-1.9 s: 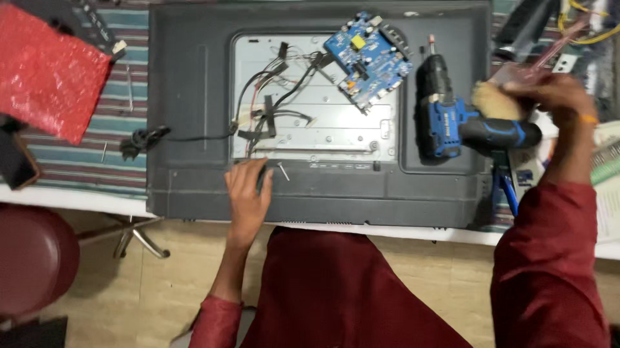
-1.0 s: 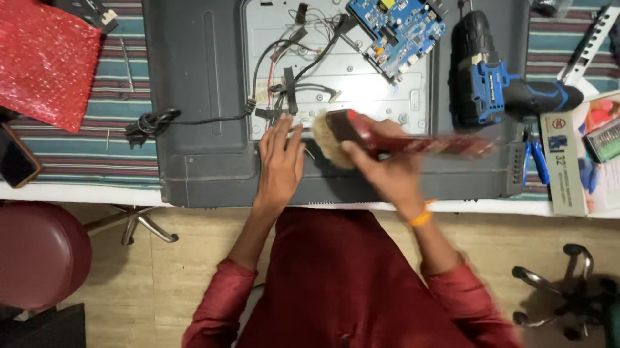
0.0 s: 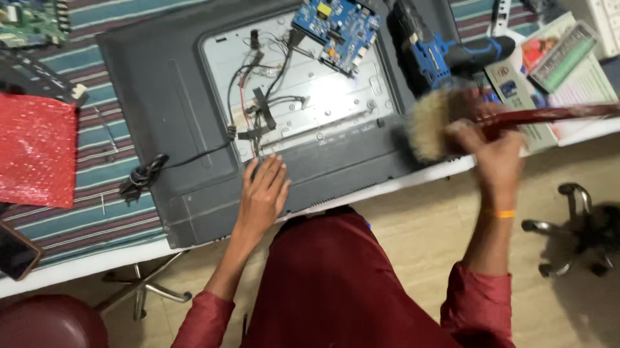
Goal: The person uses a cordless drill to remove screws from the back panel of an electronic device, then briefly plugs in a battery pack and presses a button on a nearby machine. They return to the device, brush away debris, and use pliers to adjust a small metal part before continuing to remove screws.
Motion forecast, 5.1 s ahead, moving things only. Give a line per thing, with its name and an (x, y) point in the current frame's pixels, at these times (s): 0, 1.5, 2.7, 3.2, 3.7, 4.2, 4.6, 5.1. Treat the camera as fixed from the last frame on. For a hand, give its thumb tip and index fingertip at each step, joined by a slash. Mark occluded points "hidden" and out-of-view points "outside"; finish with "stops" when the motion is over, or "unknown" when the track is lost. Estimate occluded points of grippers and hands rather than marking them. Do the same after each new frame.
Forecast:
wide paintbrush with red handle: (463, 123) (403, 143) stops
blue circuit board: (336, 29) (326, 49) (336, 73) (338, 76) (340, 81) (338, 82) (339, 78) (343, 74)
left hand: (287, 182)/(285, 165) (304, 90)/(296, 82) (312, 113)/(307, 113) (309, 112)/(307, 114) (317, 131)/(312, 115) (316, 132)/(314, 117) (318, 129)/(317, 114) (317, 132)/(316, 120)
right hand: (458, 131)/(470, 123) (356, 50)/(359, 30) (369, 83)/(368, 59) (370, 83)/(371, 57) (367, 85)/(369, 67) (367, 83)/(368, 64) (369, 79)/(372, 61) (333, 129)/(321, 112)

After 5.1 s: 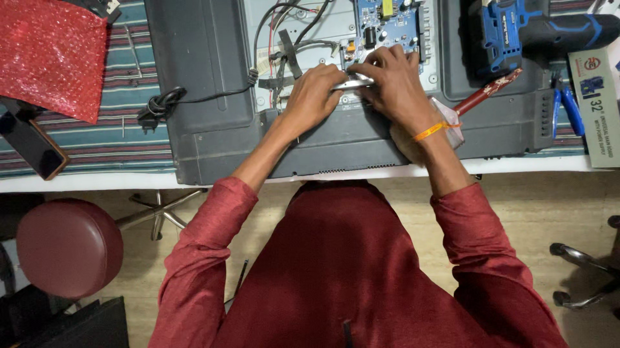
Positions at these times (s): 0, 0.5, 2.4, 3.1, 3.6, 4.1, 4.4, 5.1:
blue circuit board: (387, 32) (387, 34) (367, 94) stops
blue and black cordless drill: (501, 32) (501, 32) (533, 33) (377, 203) (363, 177) (361, 171) (355, 169) (344, 168)
left hand: (341, 94)/(343, 80) (344, 77)/(340, 73) unknown
right hand: (360, 94)/(350, 71) (417, 52)/(441, 27) (509, 75)/(551, 33) (349, 212)/(345, 196) (333, 186)/(330, 166) (330, 178)/(329, 160) (323, 177)/(330, 162) (318, 178)/(332, 170)

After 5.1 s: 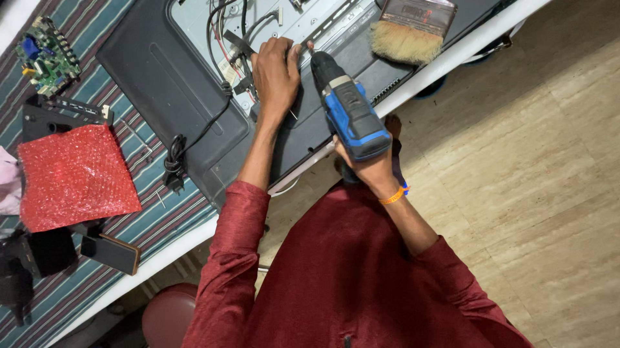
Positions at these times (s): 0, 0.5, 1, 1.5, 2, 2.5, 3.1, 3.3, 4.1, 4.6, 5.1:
blue and black cordless drill: (353, 114) (358, 113) (356, 113) (360, 112) (357, 112) (355, 113) (356, 115) (359, 115) (370, 110) (365, 112) (359, 114)
left hand: (295, 46)/(292, 46) (296, 45)/(292, 45) (296, 44)/(294, 46) (296, 45)/(293, 48) (296, 47)/(294, 49) (296, 45)/(294, 46) (301, 91)/(340, 57) (320, 96)/(351, 71) (296, 49)/(292, 45) stops
right hand: (333, 138)/(341, 122) (333, 138)/(335, 119) (334, 137)/(335, 125) (333, 136)/(336, 112) (333, 139)/(335, 122) (334, 137)/(334, 127) (333, 139)/(335, 112) (335, 139)/(337, 111) (342, 134)/(337, 115) (333, 136)/(327, 124) (329, 136)/(328, 129)

